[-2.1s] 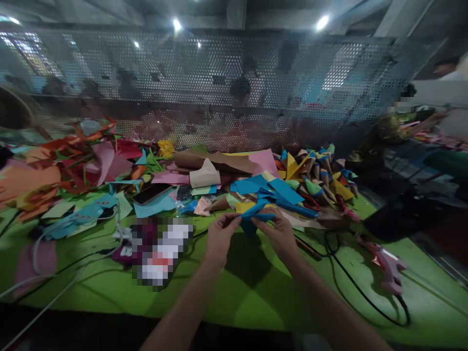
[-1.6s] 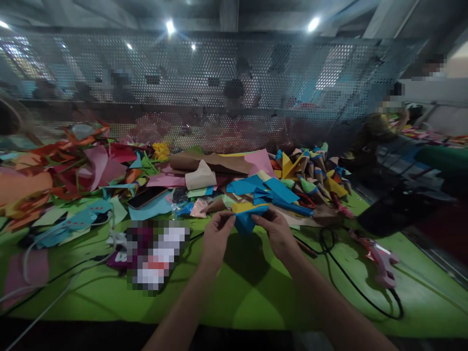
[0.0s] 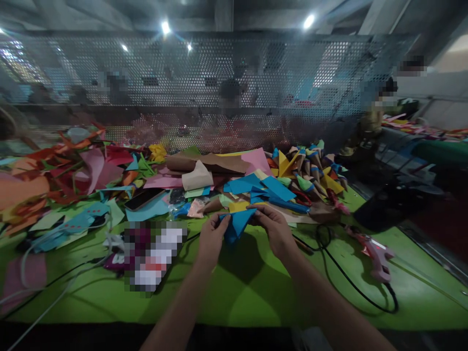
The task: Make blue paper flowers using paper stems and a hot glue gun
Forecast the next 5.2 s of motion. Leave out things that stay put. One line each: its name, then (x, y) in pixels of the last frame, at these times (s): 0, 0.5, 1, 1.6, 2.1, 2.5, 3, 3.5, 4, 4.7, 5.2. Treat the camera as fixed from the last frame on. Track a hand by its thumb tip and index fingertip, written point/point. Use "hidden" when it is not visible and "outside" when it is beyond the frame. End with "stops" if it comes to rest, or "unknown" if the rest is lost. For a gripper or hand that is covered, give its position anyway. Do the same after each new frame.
folded blue paper: (237, 223) (240, 223) (239, 227) (239, 228) (238, 226) (237, 220) (236, 219) (239, 228) (239, 228) (241, 231) (246, 229)
left hand: (230, 215)/(231, 217) (237, 221)/(235, 218) (237, 219)/(236, 221) (237, 223)/(237, 223) (236, 233)/(240, 229) (231, 218)/(223, 208) (235, 219)/(240, 216) (239, 222)/(243, 218) (239, 223)/(243, 223) (243, 229)/(247, 223) (247, 236)/(252, 234)
right hand: (254, 211)/(249, 209) (248, 214)/(251, 214) (252, 211)/(251, 216) (246, 219)/(247, 216) (245, 222)/(245, 219) (245, 222)/(251, 220) (244, 219)/(248, 222) (245, 220)/(247, 219) (245, 221)/(247, 219) (243, 222)/(249, 224) (244, 219)/(250, 222)

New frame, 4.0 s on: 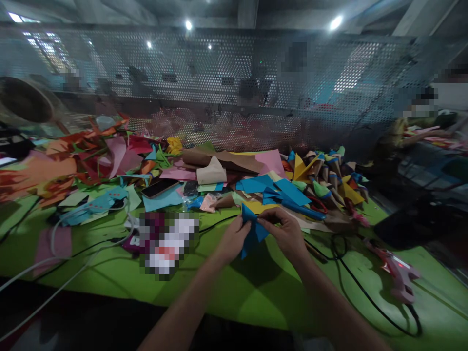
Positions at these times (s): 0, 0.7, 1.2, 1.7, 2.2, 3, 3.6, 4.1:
folded blue paper: (252, 226) (253, 229) (259, 229) (251, 219) (263, 228) (265, 215) (251, 222) (249, 219)
left hand: (253, 221)/(256, 222) (256, 228)/(260, 222) (259, 235)/(264, 234) (253, 222)/(255, 216) (260, 238)/(268, 239) (259, 230)/(256, 238) (250, 218)/(248, 223) (247, 217)/(246, 214)
right hand: (259, 219)/(261, 218) (257, 221)/(263, 223) (259, 218)/(263, 221) (258, 217)/(267, 225) (260, 218)/(266, 222) (270, 210)/(277, 218) (260, 216)/(258, 219) (261, 222)/(258, 213)

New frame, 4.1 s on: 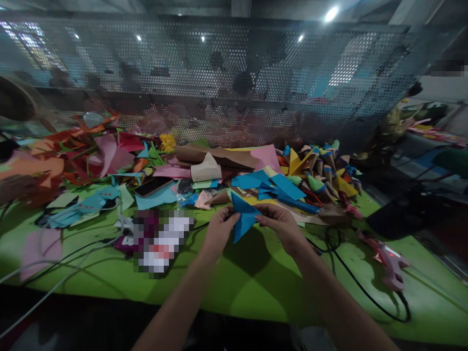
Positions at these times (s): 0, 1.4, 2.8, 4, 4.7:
folded blue paper: (244, 214) (247, 221) (248, 214) (253, 215) (254, 215)
left hand: (242, 213)/(241, 209) (253, 216)/(250, 220) (242, 220)/(238, 228) (248, 220)/(254, 221) (249, 218)/(255, 219)
right hand: (255, 217)/(253, 208) (257, 216)/(259, 211) (255, 216)/(255, 211) (259, 211)/(263, 198) (259, 209)/(263, 205)

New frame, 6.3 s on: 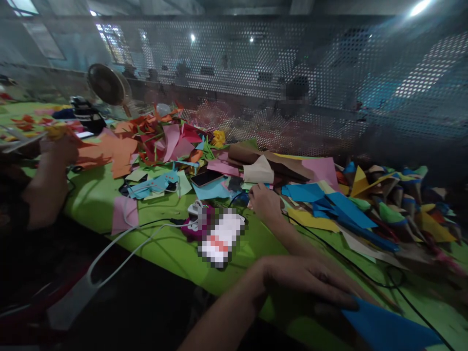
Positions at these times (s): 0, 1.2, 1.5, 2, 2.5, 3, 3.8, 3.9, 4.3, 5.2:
folded blue paper: (386, 327) (340, 273) (335, 255) (334, 230) (332, 231) (336, 233) (335, 231) (334, 230) (332, 235) (319, 226)
left hand: (359, 313)/(361, 329) (331, 264)/(311, 277) (328, 250)/(318, 254) (328, 231)/(317, 241) (317, 225)/(309, 233) (319, 220)/(314, 229) (315, 221)/(307, 223) (313, 221)/(307, 222) (312, 224)/(305, 225) (320, 225)/(314, 229)

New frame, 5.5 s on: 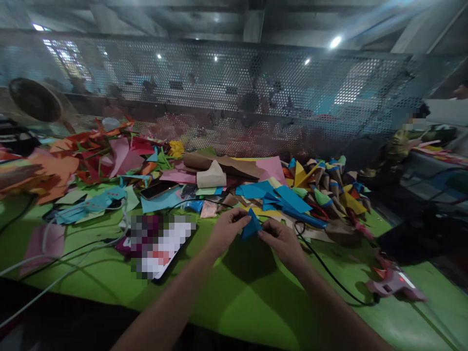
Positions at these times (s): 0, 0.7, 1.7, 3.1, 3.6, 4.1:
folded blue paper: (252, 226) (258, 217) (252, 220) (256, 223) (251, 233) (251, 237)
left hand: (253, 217)/(252, 217) (250, 215)/(244, 219) (253, 222)/(244, 231) (254, 228)/(246, 236) (233, 203)/(228, 196) (230, 204)/(232, 196)
right hand: (258, 231)/(264, 236) (263, 222)/(265, 226) (264, 224)/(266, 232) (264, 223)/(266, 225) (260, 230)/(262, 233) (260, 232)/(260, 236)

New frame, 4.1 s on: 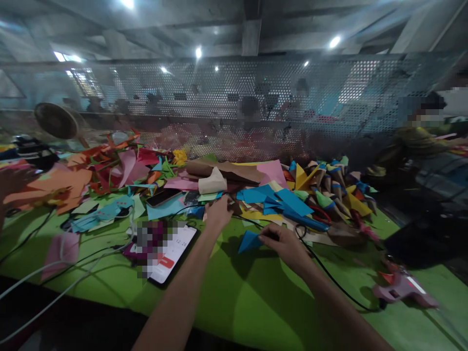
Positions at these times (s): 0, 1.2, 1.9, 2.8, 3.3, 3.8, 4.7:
folded blue paper: (250, 242) (259, 238) stops
beige paper roll: (212, 182) (212, 182) (212, 182) (212, 182) (212, 182) (210, 185) (237, 204)
left hand: (231, 209)/(232, 201) (228, 214)/(226, 201) (230, 213)/(227, 198) (236, 230)/(233, 211) (235, 214)/(234, 209) (228, 212)/(232, 208) (230, 200)/(239, 197)
right hand: (259, 237)/(260, 240) (264, 236)/(263, 231) (262, 242)/(258, 232) (255, 215)/(252, 210) (207, 188)/(207, 181) (207, 185)/(206, 177) (239, 220)/(234, 200)

